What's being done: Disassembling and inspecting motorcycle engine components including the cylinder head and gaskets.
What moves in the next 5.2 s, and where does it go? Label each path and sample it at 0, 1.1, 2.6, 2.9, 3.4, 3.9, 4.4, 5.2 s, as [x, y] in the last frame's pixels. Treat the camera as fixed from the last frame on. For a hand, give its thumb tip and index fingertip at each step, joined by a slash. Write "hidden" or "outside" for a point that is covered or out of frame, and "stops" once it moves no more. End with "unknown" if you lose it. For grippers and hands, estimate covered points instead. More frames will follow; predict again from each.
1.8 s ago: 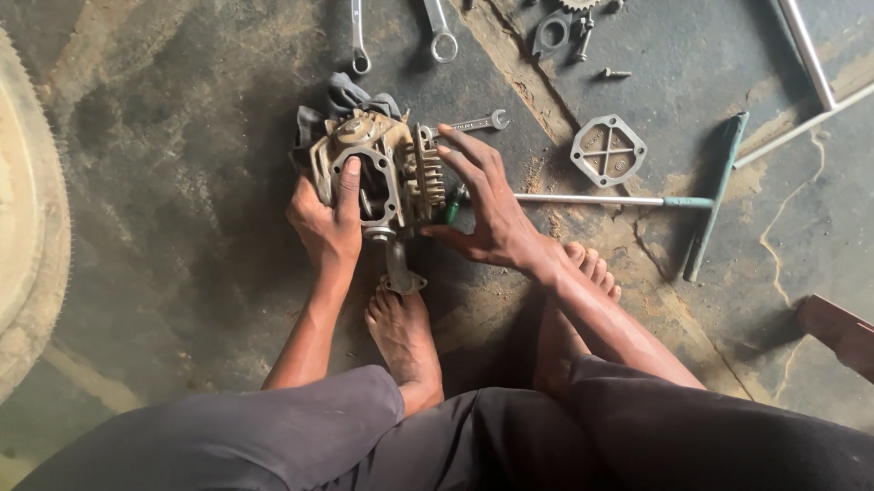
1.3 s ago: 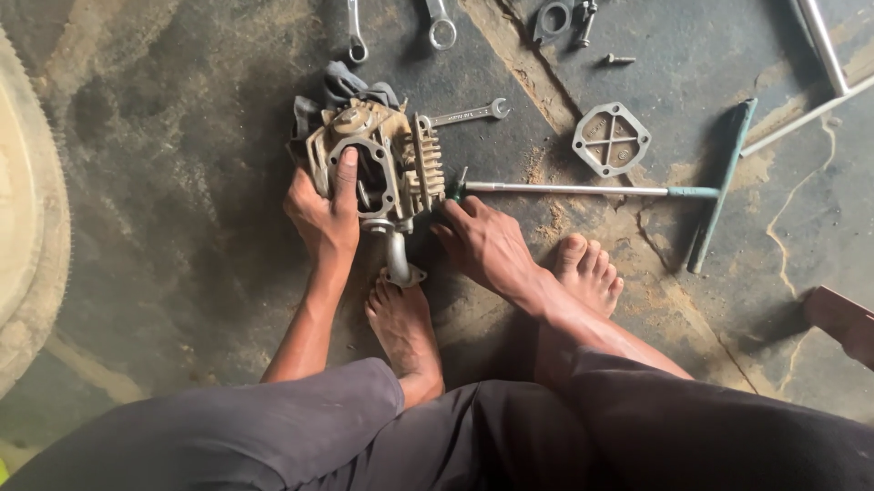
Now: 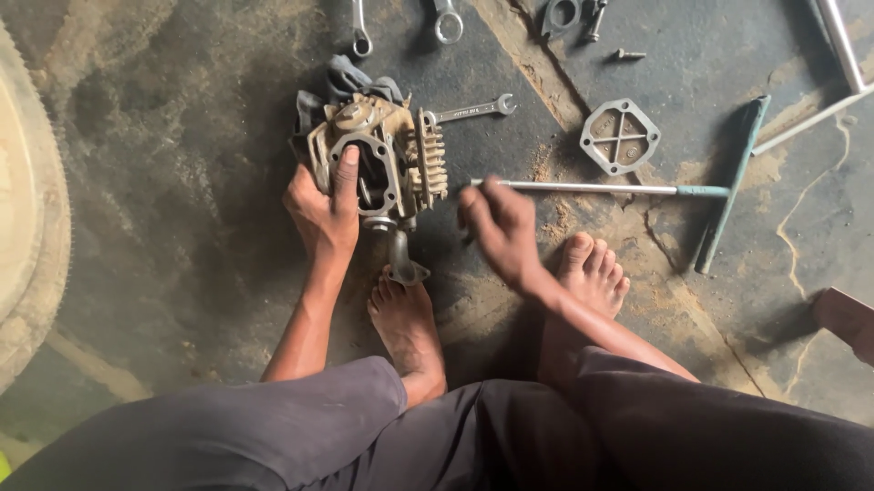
finned metal side cover: [432, 158] [466, 149] stops
small green screwdriver: [466, 225] hidden [429, 192] [429, 191] [419, 191] [417, 187] [410, 185] [413, 191]
left hand: [351, 148]/[339, 155] [354, 146]/[341, 141] [349, 146]/[335, 133] [350, 146]/[335, 133] [351, 145]/[337, 140] [350, 141]/[336, 148] [341, 140]/[325, 156] [346, 140]/[327, 160]
right hand: [452, 208]/[462, 213] [454, 213]/[468, 105] [430, 197]/[436, 178] [434, 196]/[438, 176] [430, 192]/[429, 180] [432, 184]/[423, 172] [418, 190]/[407, 179] [426, 203]/[415, 180]

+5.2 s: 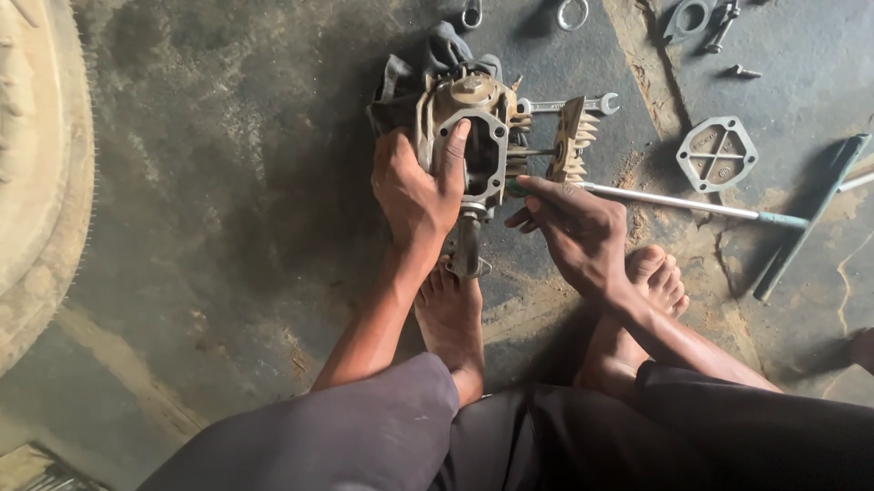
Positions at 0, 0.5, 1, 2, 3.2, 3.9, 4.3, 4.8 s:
finned metal side cover: [574, 142] [574, 142] [574, 142] [574, 142] [574, 142] [566, 153] [541, 157] [534, 155]
small green screwdriver: [518, 190] [517, 192] [521, 190] [515, 189] [612, 248] hidden hidden hidden
right hand: [530, 203]/[520, 178] [530, 205]/[522, 181] [533, 203]/[524, 180] [531, 202]/[522, 179] [610, 260]/[605, 246] [562, 208]/[603, 105] [540, 211]/[578, 108] [530, 218]/[564, 117]

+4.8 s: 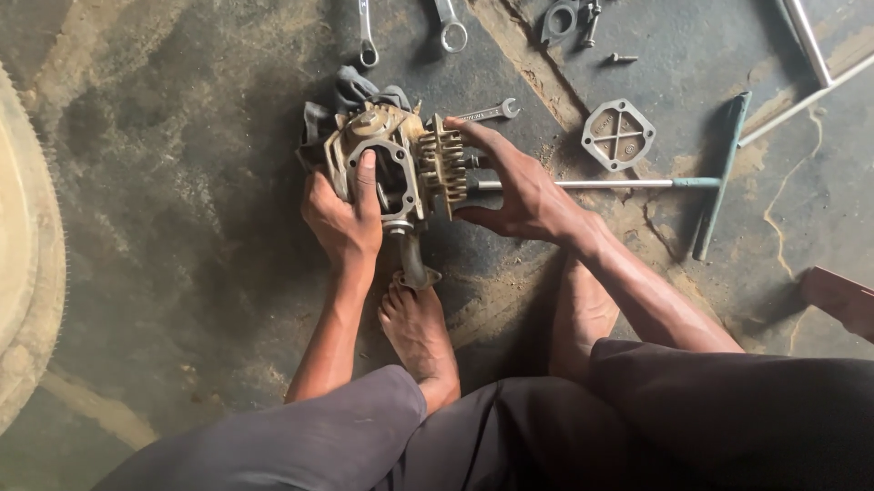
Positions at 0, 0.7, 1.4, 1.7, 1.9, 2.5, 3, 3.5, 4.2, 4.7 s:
finned metal side cover: [448, 166] [449, 164] [457, 160] [458, 161] [478, 156] [462, 166] [467, 170] [452, 166] [445, 166] [427, 169]
left hand: [370, 155]/[350, 161] [370, 155]/[350, 157] [368, 154]/[354, 141] [368, 154]/[354, 142] [368, 154]/[353, 142] [369, 154]/[353, 146] [367, 158]/[351, 160] [368, 158]/[353, 158] [367, 158]/[352, 165] [368, 157]/[353, 168]
right hand: [457, 224]/[455, 129] [458, 219]/[468, 128] [457, 229]/[470, 117] [453, 214]/[469, 118] [478, 191]/[482, 121] [480, 186]/[473, 135] [474, 187]/[464, 181] [470, 204]/[462, 176] [462, 189]/[457, 139] [451, 181]/[434, 139]

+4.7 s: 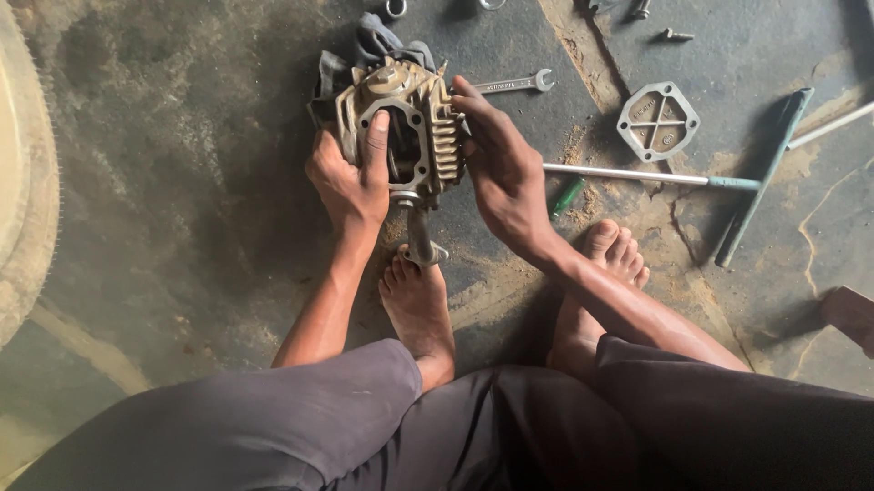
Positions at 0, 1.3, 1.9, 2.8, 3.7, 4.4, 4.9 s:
left hand: [383, 117]/[366, 129] [382, 117]/[364, 127] [381, 119]/[337, 122] [449, 178]/[417, 71] [450, 176]/[421, 79] [446, 178]/[423, 86] [442, 179]/[423, 91]
right hand: [471, 151]/[457, 103] [455, 177]/[446, 100] [454, 176]/[444, 92] [461, 138]/[443, 78] [439, 93]/[445, 85] [460, 164]/[468, 144] [454, 172]/[462, 155]

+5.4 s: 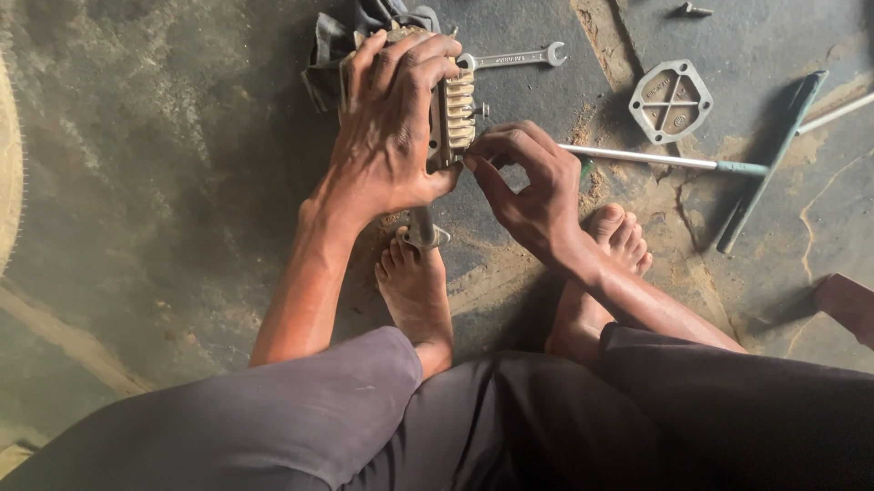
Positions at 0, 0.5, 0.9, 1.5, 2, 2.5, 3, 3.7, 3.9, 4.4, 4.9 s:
T-handle socket wrench with teal grip: [668, 160] [668, 160] [668, 160] [668, 160] [668, 160] [661, 161] [662, 157] [678, 170] [712, 106] [693, 75] [688, 59]
right hand: [469, 159]/[475, 146] [469, 158]/[479, 144] [468, 163]/[483, 140] [465, 159]/[475, 141] [492, 167]/[502, 159] [709, 158]/[690, 162] [723, 151]/[697, 170] [778, 173]/[755, 185] [848, 152]/[806, 155] [860, 91]/[823, 107] [862, 78]/[815, 99]

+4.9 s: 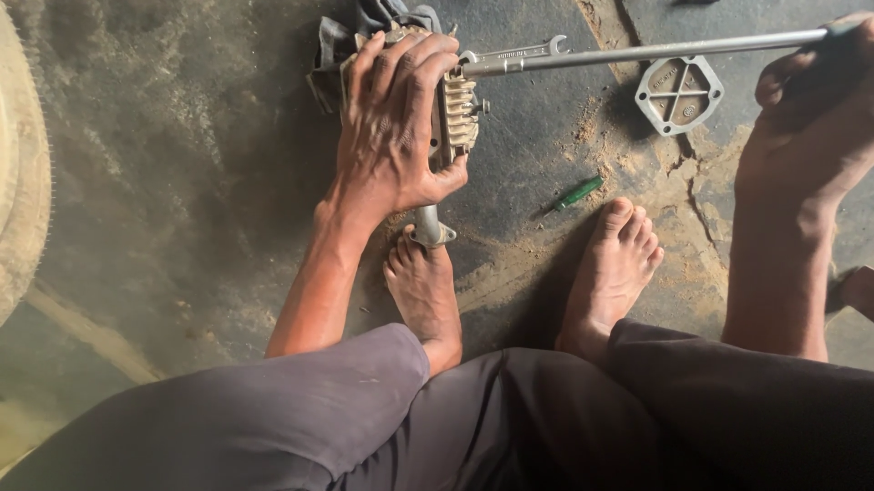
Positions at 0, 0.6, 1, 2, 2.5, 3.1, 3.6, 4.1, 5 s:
T-handle socket wrench with teal grip: [694, 48] [686, 28] [682, 29] [662, 26] [650, 25] [675, 60] [713, 107] [686, 116] [677, 106]
right hand: outside/[831, 83] [852, 34]/[818, 31] [851, 21]/[825, 13] [858, 49]/[843, 15] [867, 73]/[856, 9] [855, 59]/[816, 47] [865, 127]/[841, 110] outside [834, 98]/[844, 28]

